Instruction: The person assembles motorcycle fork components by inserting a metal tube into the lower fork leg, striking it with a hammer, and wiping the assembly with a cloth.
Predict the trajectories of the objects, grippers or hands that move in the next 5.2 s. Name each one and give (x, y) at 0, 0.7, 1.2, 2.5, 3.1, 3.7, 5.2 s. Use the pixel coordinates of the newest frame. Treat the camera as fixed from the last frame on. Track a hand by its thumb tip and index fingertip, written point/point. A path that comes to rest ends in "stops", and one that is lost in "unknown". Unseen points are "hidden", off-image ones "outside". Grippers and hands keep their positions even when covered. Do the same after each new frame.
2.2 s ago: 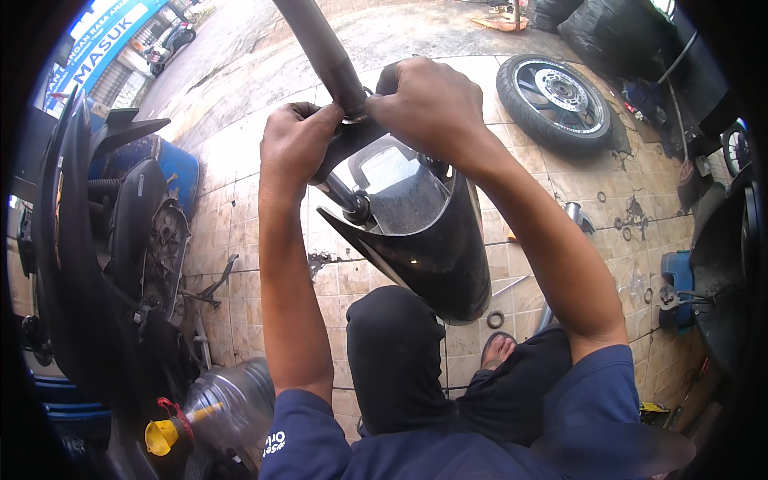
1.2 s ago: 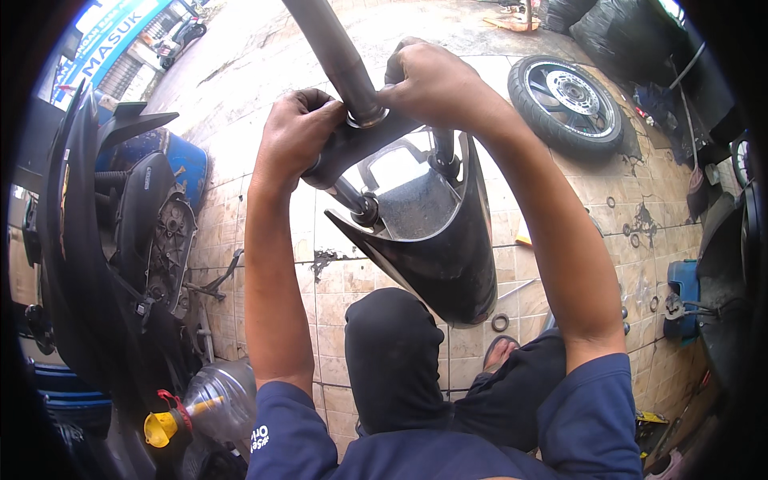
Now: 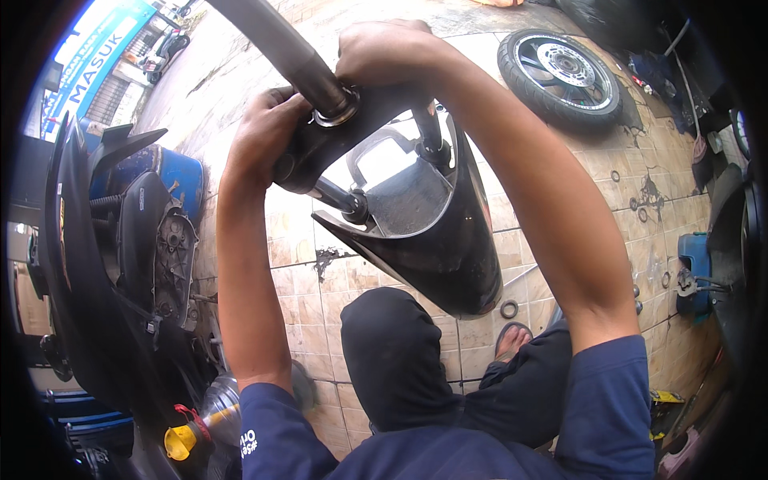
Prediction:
motorcycle front fork assembly with black fender: (378, 180) (390, 167) (365, 170) (398, 192) (388, 188) (399, 181) (390, 194)
grey cloth rag: hidden hidden (562, 390) (323, 117) (351, 102) (397, 44) (275, 43)
left hand: (316, 86)/(326, 97) (323, 78)/(332, 79) (246, 104)/(235, 88) (269, 123)/(267, 105) (264, 128)/(268, 117) (273, 138)/(270, 127) (263, 139)/(250, 120)
right hand: (339, 81)/(345, 73) (379, 65)/(362, 64) (594, 261)/(609, 240) (359, 122)/(347, 119) (383, 106)/(393, 107) (347, 5)/(332, 9) (283, 104)/(270, 93)

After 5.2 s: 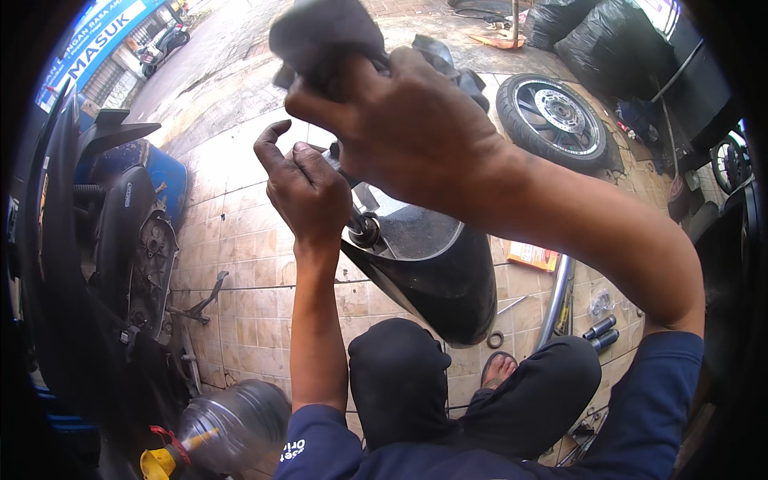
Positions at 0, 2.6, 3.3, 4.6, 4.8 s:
motorcycle front fork assembly with black fender: (402, 222) (390, 220) (400, 280) (441, 199) (440, 200)
grey cloth rag: (348, 48) (415, 112) (362, 134) (401, 110) (469, 115)
left hand: (301, 146)/(288, 123) (308, 146)/(301, 131) (312, 153)/(302, 139) (330, 151)/(313, 141) (327, 150)/(312, 138)
right hand: (346, 114)/(335, 99) (422, 137)/(425, 129) (386, 179)/(384, 154) (413, 107)/(400, 105) (439, 94)/(414, 92)

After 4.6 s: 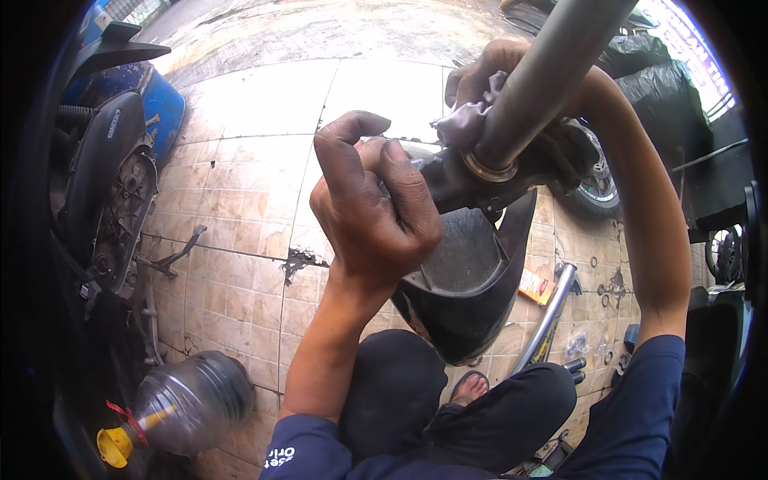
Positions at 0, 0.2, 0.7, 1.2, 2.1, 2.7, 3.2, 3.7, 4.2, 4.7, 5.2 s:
motorcycle front fork assembly with black fender: (468, 216) (471, 226) (454, 232) (451, 239) (459, 205) (466, 190) (469, 218) (467, 213) (462, 216) (469, 226) (470, 181)
grey cloth rag: (478, 118) (553, 153) (492, 199) (479, 206) (644, 73) (444, 287) (528, 152) (525, 154) (543, 181) (578, 196) (426, 231)
left hand: (391, 144)/(373, 124) (388, 141)/(373, 119) (371, 122)/(360, 102) (370, 116)/(360, 96) (362, 122)/(357, 106) (354, 121)/(356, 104) (377, 136)/(370, 116) (365, 137)/(356, 116) (356, 141)/(353, 118) (371, 135)/(366, 115) (356, 123)/(350, 104)
right hand: (487, 116)/(469, 108) (524, 115)/(496, 101) (500, 222)/(487, 202) (507, 192)/(511, 180) unknown

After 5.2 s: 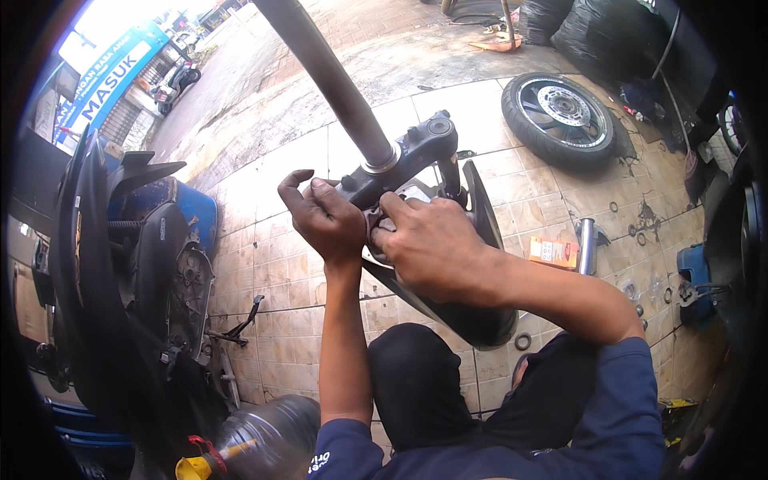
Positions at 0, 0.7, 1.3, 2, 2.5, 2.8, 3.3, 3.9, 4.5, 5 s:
motorcycle front fork assembly with black fender: (408, 186) (424, 222) (428, 212) (427, 238) (424, 228) (429, 220) (418, 211) (422, 219) (419, 213) (427, 182)
grey cloth rag: (378, 230) (508, 160) (396, 151) (376, 98) (406, 95) (390, 76) outside (364, 99) (342, 116) (448, 72)
left hand: (314, 182)/(309, 171) (327, 193)/(320, 185) (337, 189)/(327, 181) (322, 182)/(315, 173) (330, 191)/(323, 182) (338, 192)/(328, 183) (326, 188)/(318, 178) (329, 189)/(322, 181) (364, 185)/(325, 174) (496, 191)/(481, 159)
right hand: (397, 234)/(398, 225) (501, 118)/(463, 109) (398, 147)/(389, 157) (360, 161)/(352, 151) (410, 174)/(376, 162) (383, 169)/(380, 152) unknown

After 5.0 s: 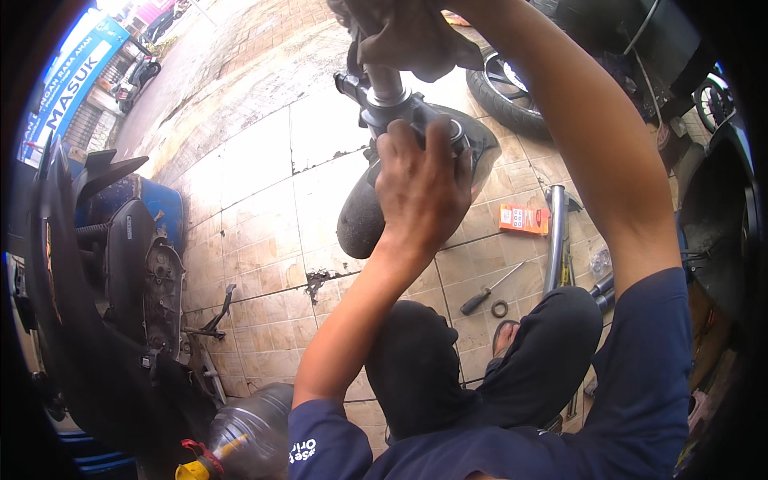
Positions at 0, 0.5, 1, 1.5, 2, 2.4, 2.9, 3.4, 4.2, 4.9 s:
motorcycle front fork assembly with black fender: (390, 150) (433, 115) (450, 104) (462, 110) (462, 110) (461, 114) (463, 117) (456, 125) (460, 114) (460, 113)
grey cloth rag: (408, 36) (500, 14) (516, 16) (586, 62) (544, 207) (542, 131) (532, 114) (499, 113) (538, 79) (540, 94)
left hand: (462, 156)/(445, 123) (508, 114)/(514, 92) (522, 110)/(525, 91) (468, 152)/(454, 105) (544, 193)/(541, 173) (469, 159)/(445, 119) (457, 171)/(450, 126) (452, 174)/(450, 124) (457, 169)/(447, 123) (460, 173)/(447, 125)
right hand: outside outside outside (571, 14)/(564, 22) (553, 210)/(582, 120) (481, 28)/(477, 14) (518, 74)/(509, 58) (468, 51)/(472, 45) (523, 23)/(516, 3) (518, 41)/(510, 46)

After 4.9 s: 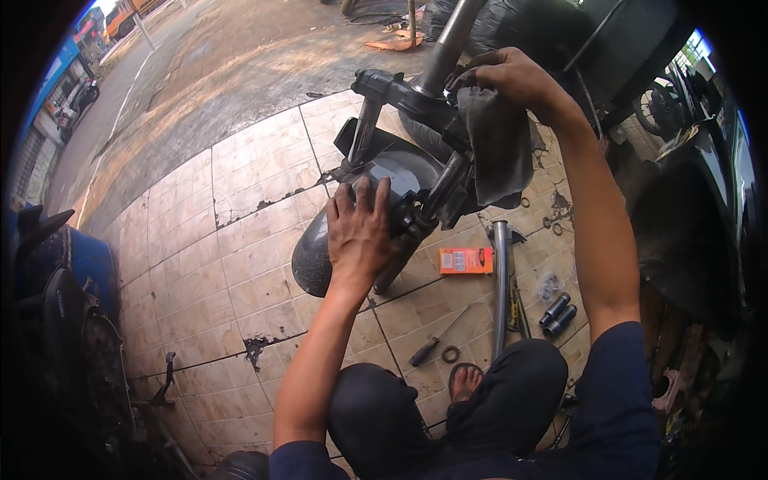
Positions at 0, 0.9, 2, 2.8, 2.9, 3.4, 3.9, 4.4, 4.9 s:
grey cloth rag: (494, 138) (443, 88) (487, 178) (479, 160) (477, 157) (482, 138) (470, 146) (467, 139) (456, 99)
right hand: (473, 76)/(463, 81) (426, 40)/(408, 54) (412, 103)/(411, 89) (450, 103)/(434, 95) (446, 96)/(433, 95) (468, 85)/(444, 73) (454, 86)/(443, 89) (447, 84)/(438, 82) (420, 50)/(407, 60)

